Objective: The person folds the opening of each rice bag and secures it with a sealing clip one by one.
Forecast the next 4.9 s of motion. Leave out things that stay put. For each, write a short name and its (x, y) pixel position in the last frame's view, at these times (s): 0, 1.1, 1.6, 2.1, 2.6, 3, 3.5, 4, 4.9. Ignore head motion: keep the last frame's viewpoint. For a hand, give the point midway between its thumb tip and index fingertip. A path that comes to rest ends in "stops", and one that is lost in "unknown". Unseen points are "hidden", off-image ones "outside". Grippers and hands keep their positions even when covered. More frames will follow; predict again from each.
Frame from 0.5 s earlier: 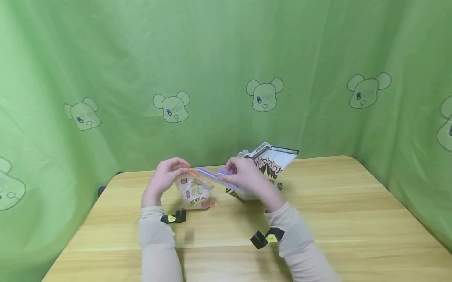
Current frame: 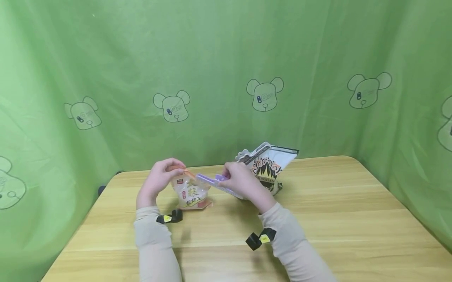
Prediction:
purple sealing clip: (218, 183) (219, 187) (217, 187) (216, 188) (214, 186) (211, 185) (210, 185) (209, 184) (206, 183)
right hand: (232, 181) (233, 186) (233, 187) (230, 186) (228, 186) (225, 186) (224, 186) (223, 184) (221, 183)

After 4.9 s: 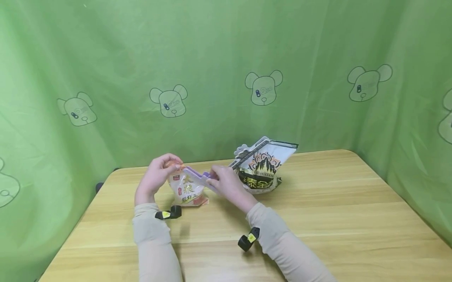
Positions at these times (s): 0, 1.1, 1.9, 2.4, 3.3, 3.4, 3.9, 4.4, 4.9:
left hand: (193, 164) (191, 163) (192, 164) (191, 165) (180, 161) stops

